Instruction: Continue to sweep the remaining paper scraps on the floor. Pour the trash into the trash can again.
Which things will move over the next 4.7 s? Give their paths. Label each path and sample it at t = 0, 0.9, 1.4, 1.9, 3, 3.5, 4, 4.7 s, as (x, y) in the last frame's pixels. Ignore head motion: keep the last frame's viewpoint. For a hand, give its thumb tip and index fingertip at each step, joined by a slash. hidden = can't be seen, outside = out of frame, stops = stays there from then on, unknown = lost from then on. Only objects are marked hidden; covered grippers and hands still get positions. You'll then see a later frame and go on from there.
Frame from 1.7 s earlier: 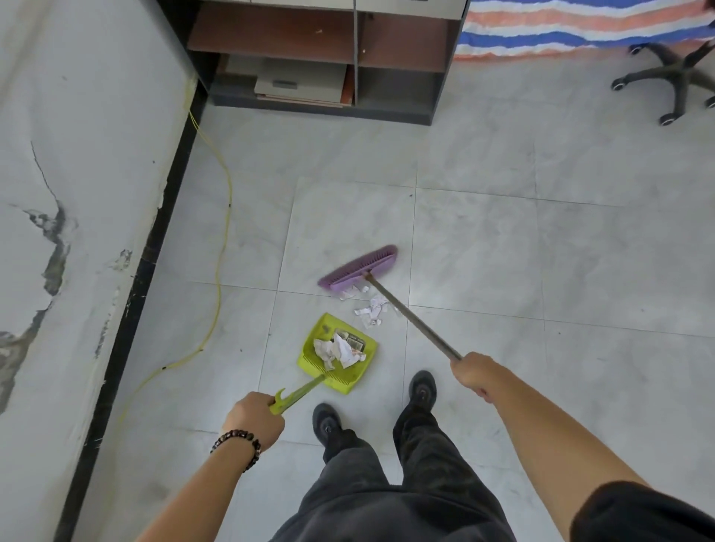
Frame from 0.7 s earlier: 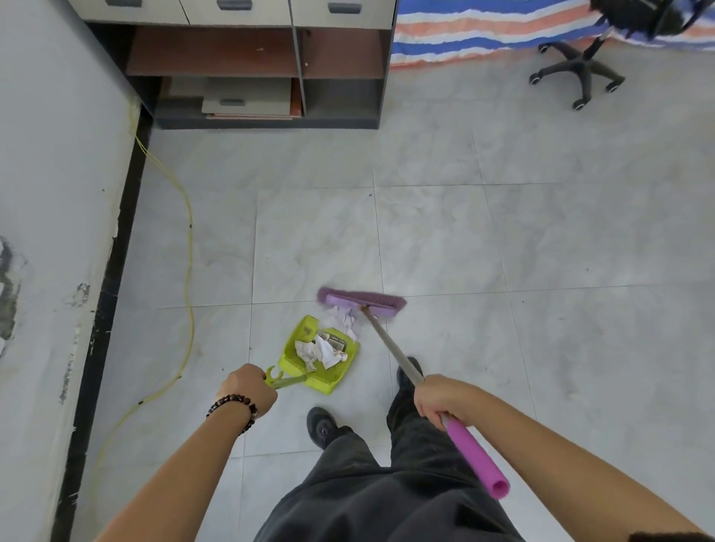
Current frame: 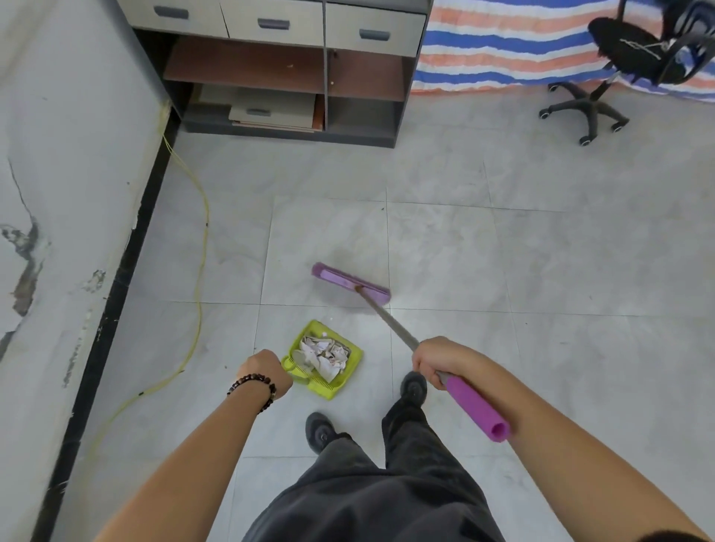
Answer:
purple broom with metal handle: (398, 329) (389, 329) (345, 378) (378, 362) (568, 414) outside outside outside
lime green long-handled dustpan: (321, 362) (299, 376) (274, 387) (290, 368) (497, 367) outside outside outside
pile of white paper scraps: (324, 356) (305, 366) (281, 380) (297, 358) (466, 361) (667, 327) outside outside
left hand: (275, 380)/(278, 382) (209, 400)/(212, 398) (189, 432)/(203, 425) (244, 396)/(242, 395) (470, 372)/(472, 368) (674, 358)/(676, 352) outside outside
right hand: (428, 381)/(420, 374) (411, 359)/(413, 361) (372, 449)/(366, 444) (417, 384)/(427, 385) (556, 444)/(567, 444) outside outside outside

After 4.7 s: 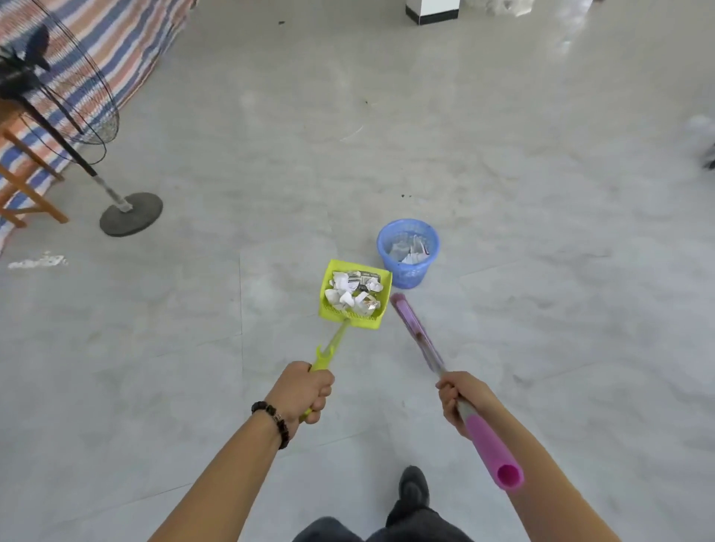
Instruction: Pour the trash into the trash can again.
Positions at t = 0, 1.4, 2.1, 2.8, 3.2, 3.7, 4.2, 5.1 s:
purple broom with metal handle: (433, 358) (419, 260) (418, 270) (422, 265) (424, 260) (420, 258) (419, 260) (425, 266)
lime green long-handled dustpan: (353, 300) (385, 168) (388, 154) (398, 168) (393, 177) (394, 169) (394, 165) (396, 181)
pile of white paper scraps: (354, 293) (392, 171) (392, 159) (396, 185) (395, 196) (406, 251) stops
left hand: (328, 385)/(318, 380) (374, 230)/(378, 232) (365, 239)/(364, 241) (343, 261)/(344, 261) (342, 261)/(343, 261) (343, 263)/(342, 267) (332, 269)/(332, 274) (343, 267)/(342, 270)
right hand: (438, 391)/(447, 385) (418, 281)/(423, 275) (420, 288)/(420, 281) (436, 267)/(437, 263) (442, 264)/(432, 252) (430, 252)/(427, 257) (430, 254)/(427, 260) (428, 273)/(431, 269)

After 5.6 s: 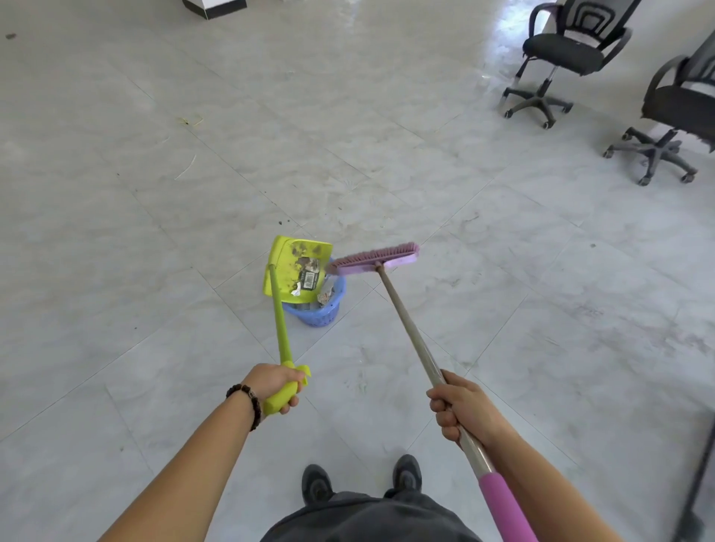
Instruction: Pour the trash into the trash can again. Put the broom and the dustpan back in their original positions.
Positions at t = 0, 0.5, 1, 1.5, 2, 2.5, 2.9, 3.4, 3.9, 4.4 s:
purple broom with metal handle: (413, 334) (370, 335) (381, 334) (390, 329) (465, 372) (576, 372) (639, 314) outside outside outside
lime green long-handled dustpan: (296, 270) (292, 262) (272, 251) (266, 234) (355, 244) (502, 259) (582, 209) (654, 146) outside outside
left hand: (303, 379)/(304, 386) (308, 374)/(309, 378) (298, 371)/(298, 374) (300, 360)/(300, 367) (360, 340)/(354, 343) (468, 317)/(468, 318) (564, 242)/(563, 237) (627, 151)/(626, 151) outside outside
right hand: (430, 397)/(433, 391) (400, 397)/(392, 395) (407, 398)/(398, 387) (396, 373)/(404, 369) (459, 357)/(452, 357) (558, 359)/(561, 368) (655, 292)/(651, 298) outside outside outside

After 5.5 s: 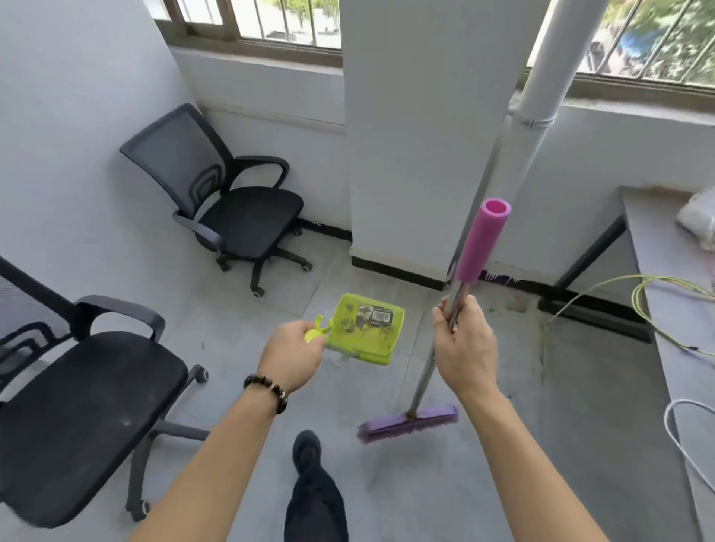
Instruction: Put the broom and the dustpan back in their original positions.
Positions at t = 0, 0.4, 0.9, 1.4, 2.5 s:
purple broom with metal handle: (432, 358) (401, 236) (406, 215) (404, 193) (395, 175)
lime green long-handled dustpan: (364, 330) (349, 227) (376, 207) (378, 188) (377, 176)
left hand: (320, 337)/(324, 336) (331, 212)/(335, 219) (370, 178)/(360, 185) (393, 169)/(390, 173) (404, 145)/(396, 149)
right hand: (440, 309)/(443, 314) (420, 211)/(420, 215) (416, 201)/(415, 207) (415, 186)/(414, 190) (406, 169)/(405, 172)

